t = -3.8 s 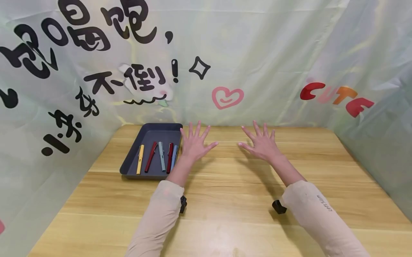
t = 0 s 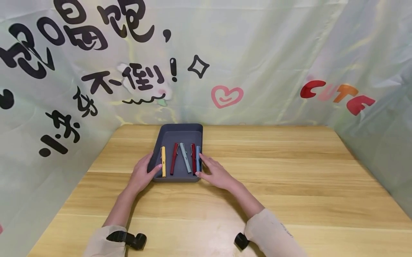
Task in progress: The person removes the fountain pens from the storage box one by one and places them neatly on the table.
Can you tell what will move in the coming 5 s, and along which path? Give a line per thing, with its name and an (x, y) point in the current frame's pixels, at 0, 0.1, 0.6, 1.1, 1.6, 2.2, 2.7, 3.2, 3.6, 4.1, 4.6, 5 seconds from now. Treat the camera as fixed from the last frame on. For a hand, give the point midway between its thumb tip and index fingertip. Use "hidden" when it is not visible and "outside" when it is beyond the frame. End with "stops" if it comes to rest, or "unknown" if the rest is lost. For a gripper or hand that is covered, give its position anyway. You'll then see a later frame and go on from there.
dark gray storage tray: (178, 152) (180, 152) (189, 153) (196, 155) (203, 155) (209, 157) stops
light blue fountain pen: (198, 159) (200, 159) (209, 160) (216, 163) (223, 165) (229, 166) (231, 166) (231, 166) hidden hidden hidden (216, 167)
dark red fountain pen: (194, 158) (196, 159) (205, 160) (212, 162) (219, 162) (225, 164) (227, 163) (222, 156) (222, 156) (222, 156) (217, 150) (210, 165)
left hand: (159, 159) (161, 159) (171, 161) (178, 162) (185, 163) (192, 164) (191, 159) (192, 159) unknown

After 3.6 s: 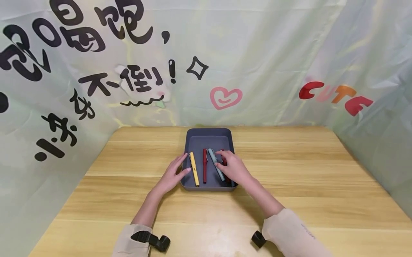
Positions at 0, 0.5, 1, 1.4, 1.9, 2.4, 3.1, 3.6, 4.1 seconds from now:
light blue fountain pen: hidden hidden hidden (216, 169) (216, 167) (216, 167) (213, 164) (214, 162) (214, 160)
dark red fountain pen: (225, 161) (225, 161) (217, 152) (210, 168) (206, 168) stops

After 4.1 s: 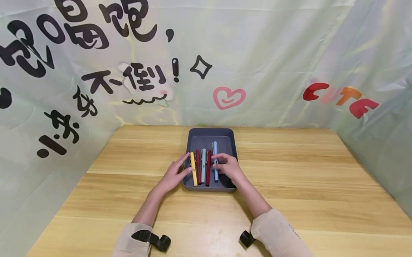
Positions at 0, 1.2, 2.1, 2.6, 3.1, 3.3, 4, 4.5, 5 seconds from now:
light blue fountain pen: (216, 161) (230, 154) (245, 155) (246, 159) (246, 162) stops
right hand: (216, 162) (231, 156) (247, 156) (248, 159) (248, 161) (248, 161) (248, 164) stops

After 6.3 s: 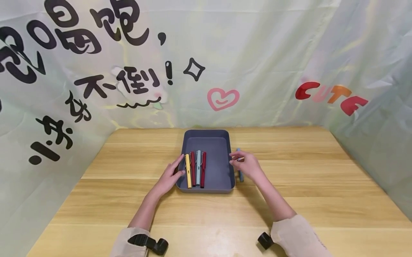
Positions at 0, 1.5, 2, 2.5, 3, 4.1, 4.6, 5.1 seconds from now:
right hand: (234, 159) (206, 168) (204, 169) (205, 170) (206, 169) (208, 167) (207, 168) (206, 169)

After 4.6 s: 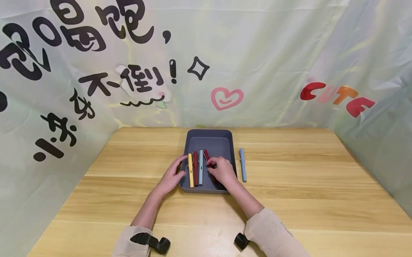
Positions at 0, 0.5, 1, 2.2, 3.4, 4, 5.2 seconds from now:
dark red fountain pen: (210, 163) (209, 164) (208, 164) (208, 168) (214, 163) (223, 160) (245, 159)
right hand: (210, 168) (209, 169) (211, 168) (210, 169) (216, 165) (226, 163) (248, 161)

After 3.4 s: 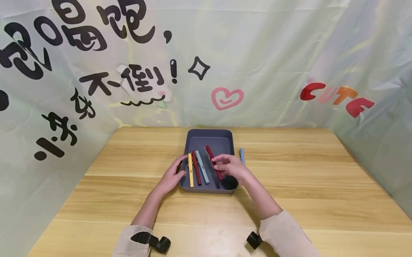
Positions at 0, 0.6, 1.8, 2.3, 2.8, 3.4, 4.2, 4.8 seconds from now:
dark red fountain pen: (214, 163) (223, 160) (245, 158) (251, 160) (253, 162) stops
right hand: (216, 164) (226, 162) (248, 160) (255, 162) (258, 163) (258, 165) stops

